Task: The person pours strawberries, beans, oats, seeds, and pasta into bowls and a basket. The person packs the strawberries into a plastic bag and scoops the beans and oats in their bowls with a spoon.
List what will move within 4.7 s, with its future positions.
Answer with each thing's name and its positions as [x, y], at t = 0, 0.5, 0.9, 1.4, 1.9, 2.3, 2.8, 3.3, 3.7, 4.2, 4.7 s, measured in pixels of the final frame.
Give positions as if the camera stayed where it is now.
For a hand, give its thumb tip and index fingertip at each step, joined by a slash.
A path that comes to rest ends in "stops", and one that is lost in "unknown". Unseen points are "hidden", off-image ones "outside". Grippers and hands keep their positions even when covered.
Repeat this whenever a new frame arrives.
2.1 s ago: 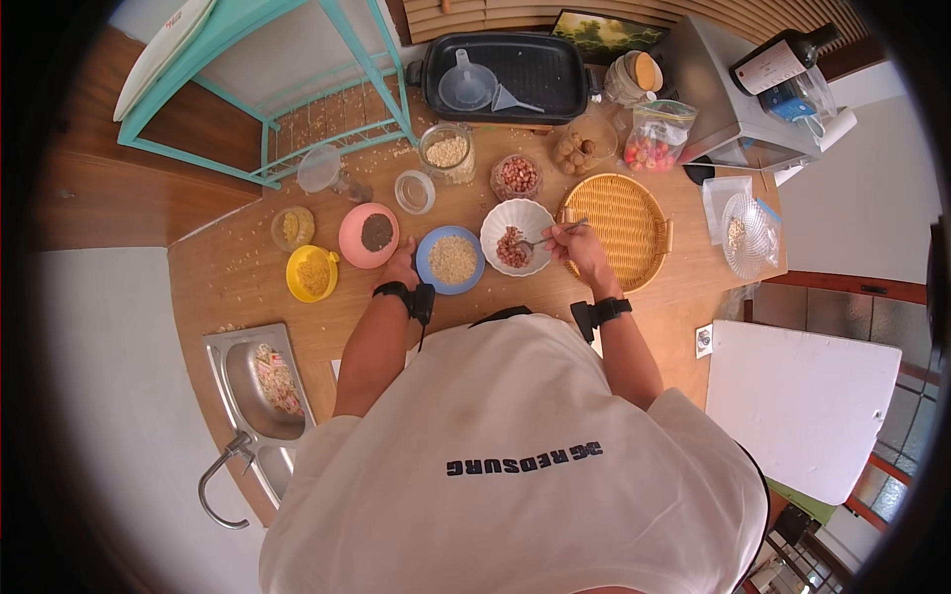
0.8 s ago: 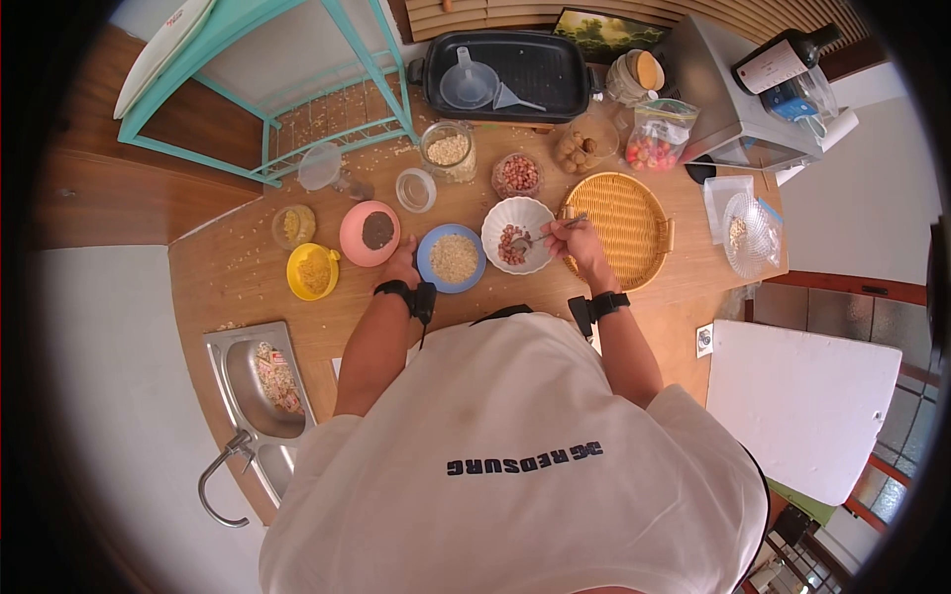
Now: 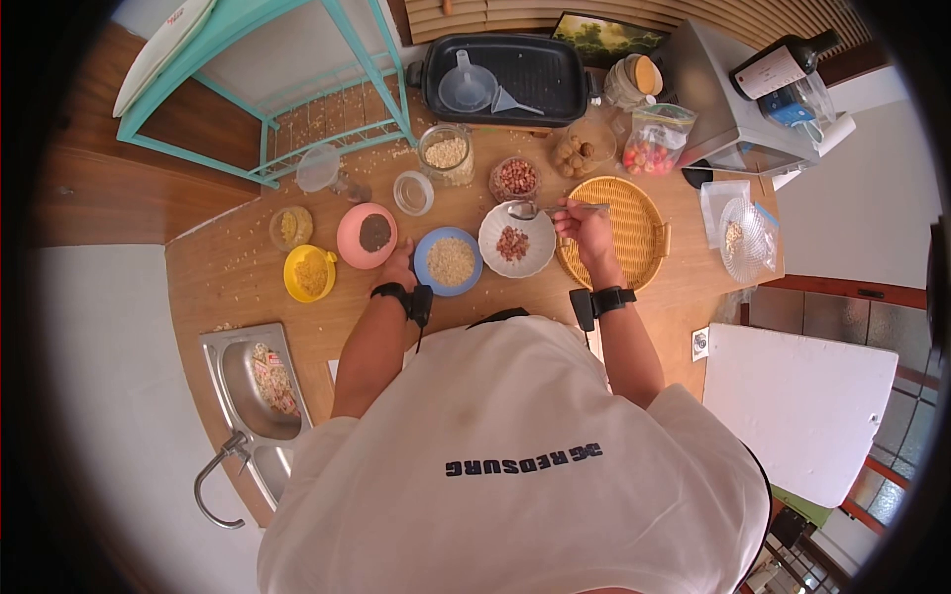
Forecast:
metal spoon: [550, 208] [533, 242] [547, 225] [550, 218] [541, 246] [545, 226] [550, 214] [538, 245] [544, 246] [556, 204] [548, 246]
left hand: [397, 238]/[413, 245] [394, 239]/[412, 245] [401, 237]/[414, 245] [395, 239]/[411, 245] [397, 243]/[414, 250] [405, 256]/[405, 251] [401, 252]/[408, 253] [408, 234]/[410, 245] stops
right hand: [573, 202]/[560, 202] [548, 230]/[537, 233] [566, 214]/[552, 219] [562, 211]/[552, 213] [554, 238]/[544, 243] [566, 216]/[551, 219] [560, 212]/[551, 214] [553, 237]/[543, 240] [562, 237]/[550, 242] [579, 197]/[566, 199] [558, 239]/[550, 242]

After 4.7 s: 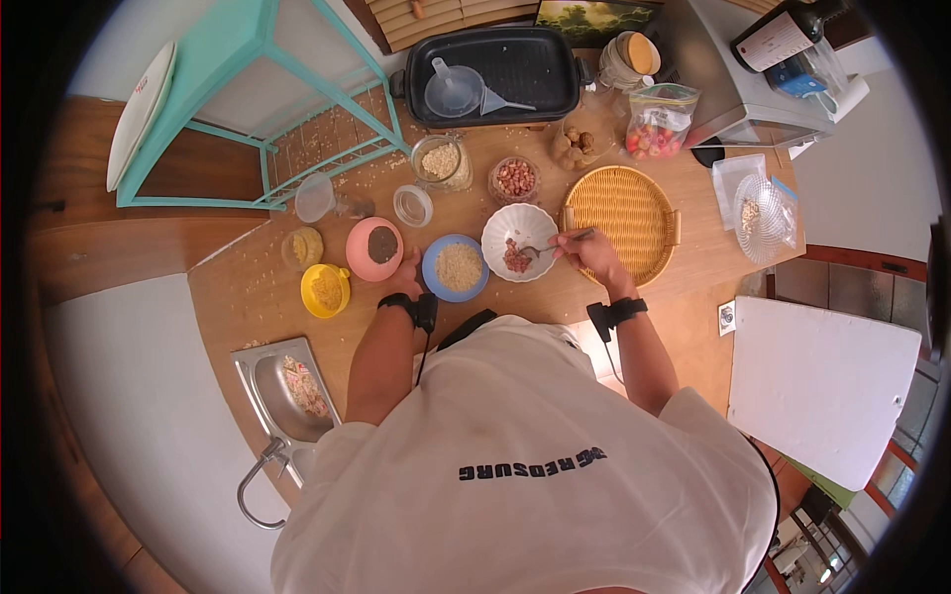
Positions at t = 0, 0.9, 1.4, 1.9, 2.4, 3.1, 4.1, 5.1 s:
metal spoon: [551, 247] [549, 216] [541, 248] [543, 238] [552, 217] [544, 250] stops
right hand: [561, 239]/[554, 242] [567, 203]/[556, 207] [556, 237]/[546, 240] [561, 229]/[549, 234] [569, 212]/[560, 212] [560, 236]/[549, 243] [556, 240]/[545, 243] [562, 232]/[552, 241]

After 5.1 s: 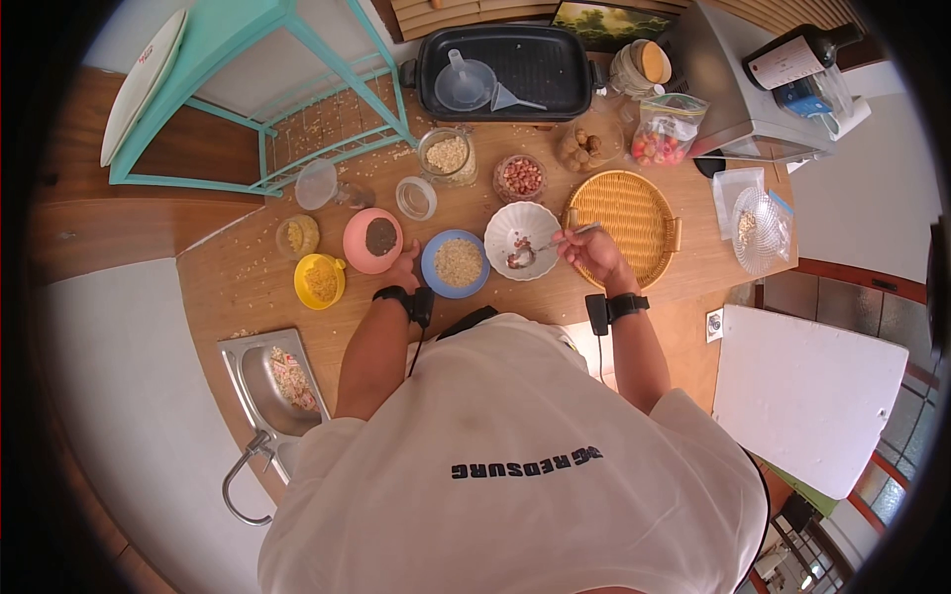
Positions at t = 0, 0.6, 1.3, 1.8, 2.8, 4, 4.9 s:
metal spoon: [548, 245] [558, 222] [552, 253] [561, 205] [553, 248] [548, 252] [547, 254]
left hand: [417, 234]/[407, 250] [417, 236]/[405, 250] [417, 237]/[403, 253] [418, 237]/[412, 248] [416, 237]/[413, 246] [417, 238]/[410, 251] [413, 253]/[408, 272]
right hand: [567, 233]/[556, 242] [579, 220]/[566, 219] [569, 238]/[558, 247] [590, 203]/[575, 200] [566, 240]/[556, 243] [567, 240]/[554, 245] [561, 247]/[551, 252]

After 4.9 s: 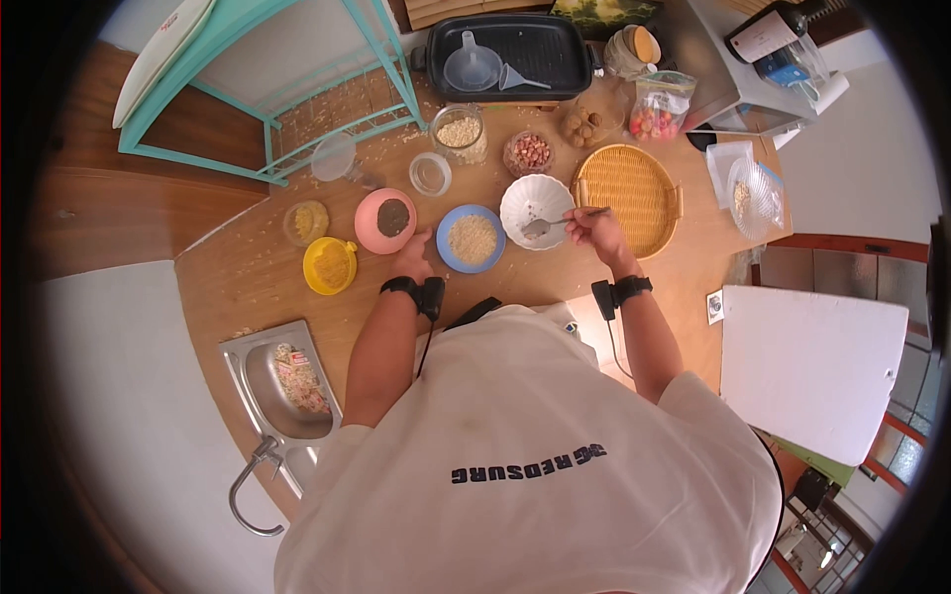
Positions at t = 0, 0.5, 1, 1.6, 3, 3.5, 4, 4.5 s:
metal spoon: [562, 221] [560, 219] [586, 154] [571, 174] [550, 201] [555, 200] [541, 208] [541, 208]
left hand: [428, 231]/[421, 253] [428, 230]/[413, 250] [422, 236]/[404, 266] [421, 234]/[404, 269] [427, 239]/[408, 261] [424, 243]/[410, 265] [439, 253]/[430, 258] [434, 239]/[437, 247]
right hand: [576, 214]/[566, 219] [583, 215]/[569, 214] [611, 154]/[597, 150] [573, 176]/[567, 170] [560, 180]/[564, 188] [575, 181]/[580, 190] [535, 151]/[535, 160] [458, 139]/[447, 131]

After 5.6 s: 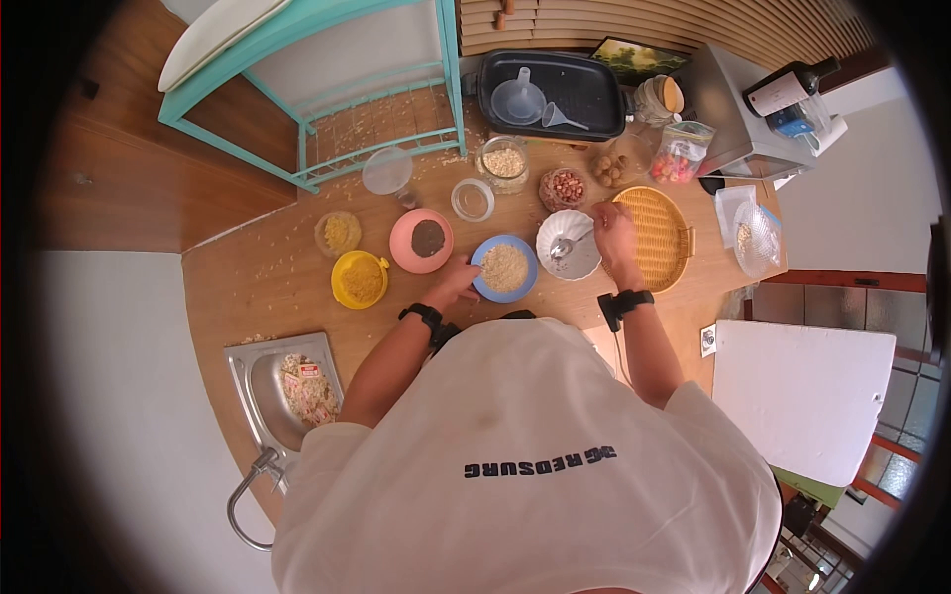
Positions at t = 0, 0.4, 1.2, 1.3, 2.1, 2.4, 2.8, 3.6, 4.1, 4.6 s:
left hand: [479, 271]/[481, 270] [468, 274]/[473, 266] [472, 271]/[475, 270] [472, 271]/[476, 270] [474, 273]/[477, 264] [466, 276]/[471, 266] [461, 272]/[466, 260] [457, 270]/[465, 256] [456, 265]/[464, 266] [465, 252]/[471, 260]
right hand: [595, 217]/[596, 205] [610, 213]/[621, 203] [582, 236]/[579, 233] [581, 236]/[577, 232] [593, 218]/[589, 216] [594, 217]/[591, 214] [590, 212]/[590, 207] [600, 210]/[597, 218] [629, 215]/[625, 209] [628, 214]/[621, 207]

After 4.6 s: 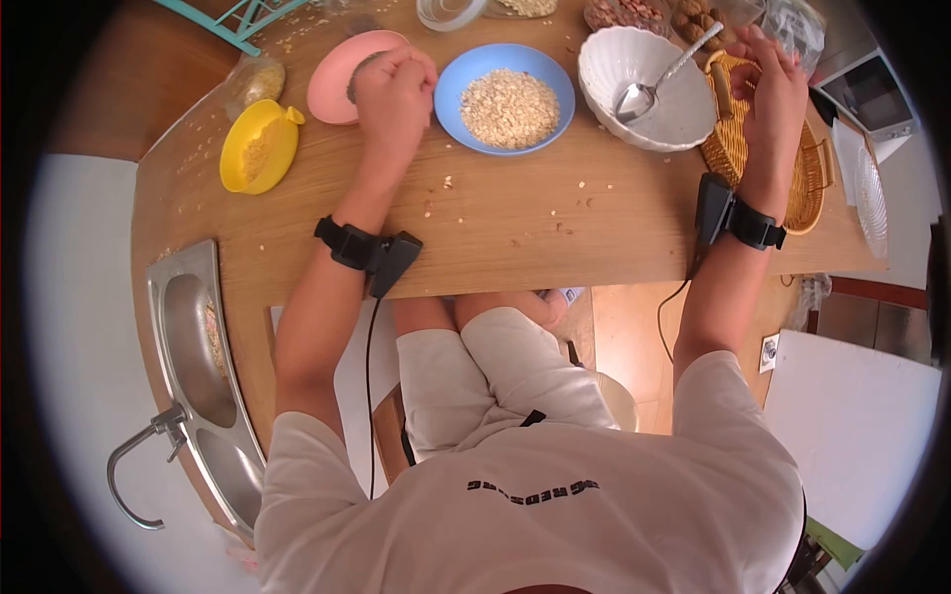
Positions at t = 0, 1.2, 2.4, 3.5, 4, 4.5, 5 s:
left hand: [422, 69]/[435, 83] [393, 51]/[410, 53] [383, 45]/[403, 43] outside outside outside outside
right hand: [755, 34]/[738, 30] [610, 320]/[593, 319] outside/[524, 12] outside outside outside outside

